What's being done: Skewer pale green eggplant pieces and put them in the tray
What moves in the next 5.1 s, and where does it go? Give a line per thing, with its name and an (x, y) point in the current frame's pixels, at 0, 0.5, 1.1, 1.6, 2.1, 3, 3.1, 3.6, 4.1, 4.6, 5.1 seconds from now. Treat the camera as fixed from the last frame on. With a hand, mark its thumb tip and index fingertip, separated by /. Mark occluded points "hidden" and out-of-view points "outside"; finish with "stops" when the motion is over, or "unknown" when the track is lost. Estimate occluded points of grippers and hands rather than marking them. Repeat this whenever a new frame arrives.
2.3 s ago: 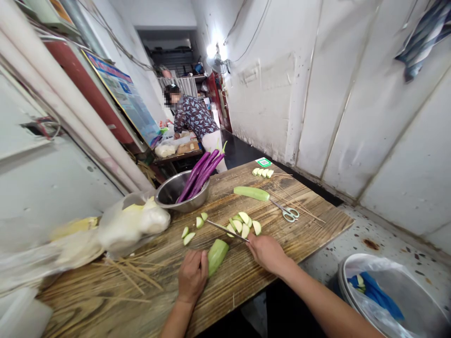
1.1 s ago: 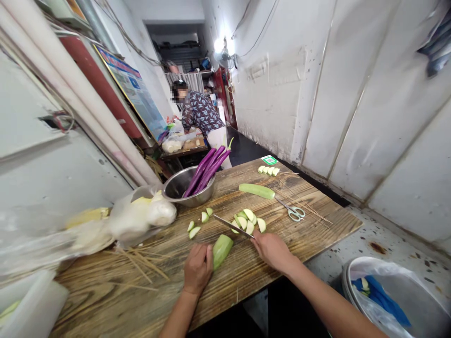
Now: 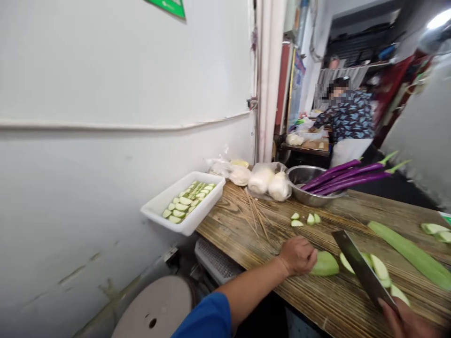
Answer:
steel cleaver: hidden hidden (363, 277) (349, 273) (369, 290) (446, 325) (442, 318) (425, 311) stops
left hand: (316, 253)/(310, 257) (318, 252)/(312, 253) (313, 251)/(309, 257) (305, 228)/(310, 228) (376, 249)/(366, 265) (327, 246)/(329, 244) (320, 254)/(323, 247) (318, 263)/(324, 256) stops

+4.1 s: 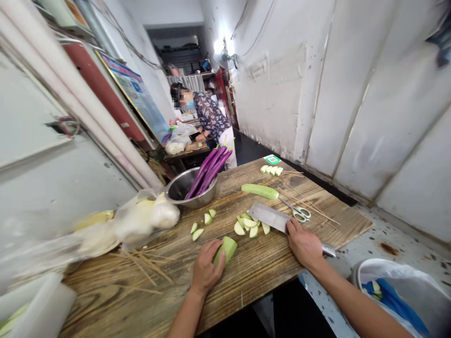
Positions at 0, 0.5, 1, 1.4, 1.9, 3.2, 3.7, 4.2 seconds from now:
steel cleaver: (275, 219) (276, 220) (276, 219) (274, 210) (241, 246) (242, 245) (243, 241) (245, 250)
pale green eggplant half: (225, 251) (226, 249) (225, 249) (226, 254) (227, 268) hidden hidden hidden
left hand: (222, 253)/(224, 243) (223, 254)/(224, 242) (223, 253)/(224, 242) (225, 259)/(228, 244) (224, 271)/(232, 264) (223, 264)/(233, 257) (225, 262)/(232, 258) (223, 257)/(230, 258)
right hand: (293, 232)/(289, 223) (293, 230)/(290, 222) (293, 230)/(289, 222) (285, 228)/(282, 220) (268, 247)/(256, 244) (266, 239)/(258, 241) (265, 232)/(257, 237) (268, 241)/(259, 245)

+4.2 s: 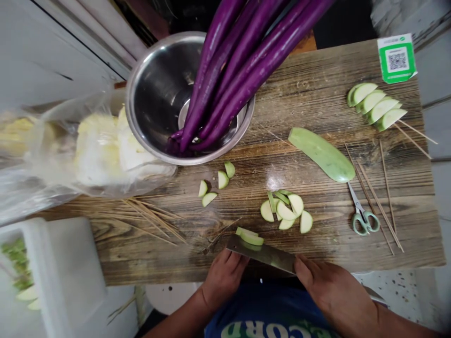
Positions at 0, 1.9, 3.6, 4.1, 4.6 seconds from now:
steel cleaver: (272, 257) (269, 268) (268, 261) (265, 274) (262, 257)
left hand: (245, 264)/(251, 255) (235, 268)/(243, 258) (232, 270)/(240, 256) stops
right hand: (310, 273)/(294, 268) (307, 282)/(289, 278) (283, 268)/(280, 268) (294, 290)/(286, 294) (279, 271)/(278, 271)

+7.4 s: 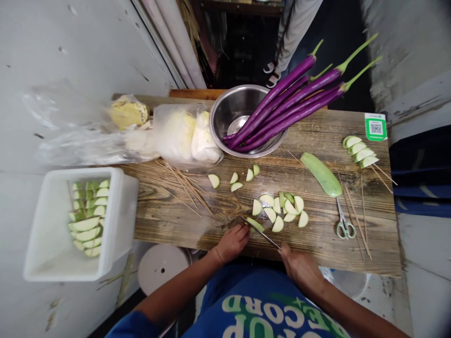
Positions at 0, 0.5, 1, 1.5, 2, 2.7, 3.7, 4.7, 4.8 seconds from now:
steel cleaver: (268, 239) (265, 235) (265, 240) (264, 236) (279, 228) (288, 243) (342, 228) (304, 212) (303, 209)
pale green eggplant half: hidden hidden hidden hidden (248, 226) (264, 235) hidden hidden hidden
pile of pale green eggplant slices: (282, 209) (282, 209) (282, 209) (282, 209) (282, 209) (282, 209) (267, 204) (253, 191) (252, 190)
left hand: (247, 239)/(251, 233) (246, 240)/(252, 233) (244, 241)/(250, 234) (249, 238)/(253, 232) (249, 228)/(249, 216) (268, 241)/(273, 229) (300, 226)/(304, 218) (267, 211)/(275, 205) (268, 211)/(276, 205)
right hand: (285, 253)/(283, 252) (278, 248)/(278, 248) (282, 254)/(280, 252) (276, 248)/(276, 249) (291, 241)/(287, 236) (305, 253)/(297, 243) (350, 248)/(350, 242) (307, 226)/(307, 219) (309, 223)/(306, 216)

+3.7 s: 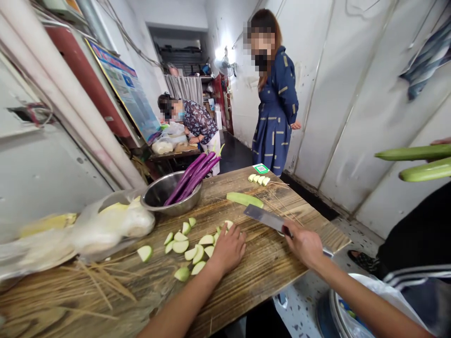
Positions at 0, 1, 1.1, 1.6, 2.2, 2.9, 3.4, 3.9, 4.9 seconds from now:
steel cleaver: (272, 221) (241, 228) (240, 226) (237, 217) (230, 217) (260, 211) (286, 218) (291, 220) (245, 209)
pale green eggplant half: (245, 199) (245, 199) (245, 199) (245, 199) (245, 199) (245, 199) (245, 202) (242, 205) (220, 208)
pile of pale green eggplant slices: (210, 244) (195, 242) (193, 241) (189, 253) (183, 248) (189, 253) stops
left hand: (245, 244)/(246, 235) (214, 254)/(221, 243) (214, 253)/(222, 243) (220, 250)/(221, 238) (207, 261)/(215, 247) (221, 224)/(223, 227) (235, 202)/(246, 196) (237, 207)/(244, 197) (211, 204)/(223, 195)
right hand: (289, 233)/(286, 228) (252, 241)/(250, 235) (252, 236)/(248, 232) (244, 230)/(244, 225) (237, 230)/(238, 224) (270, 222)/(265, 219) (297, 229)/(291, 228) (299, 233)/(295, 233) (255, 236)/(247, 216)

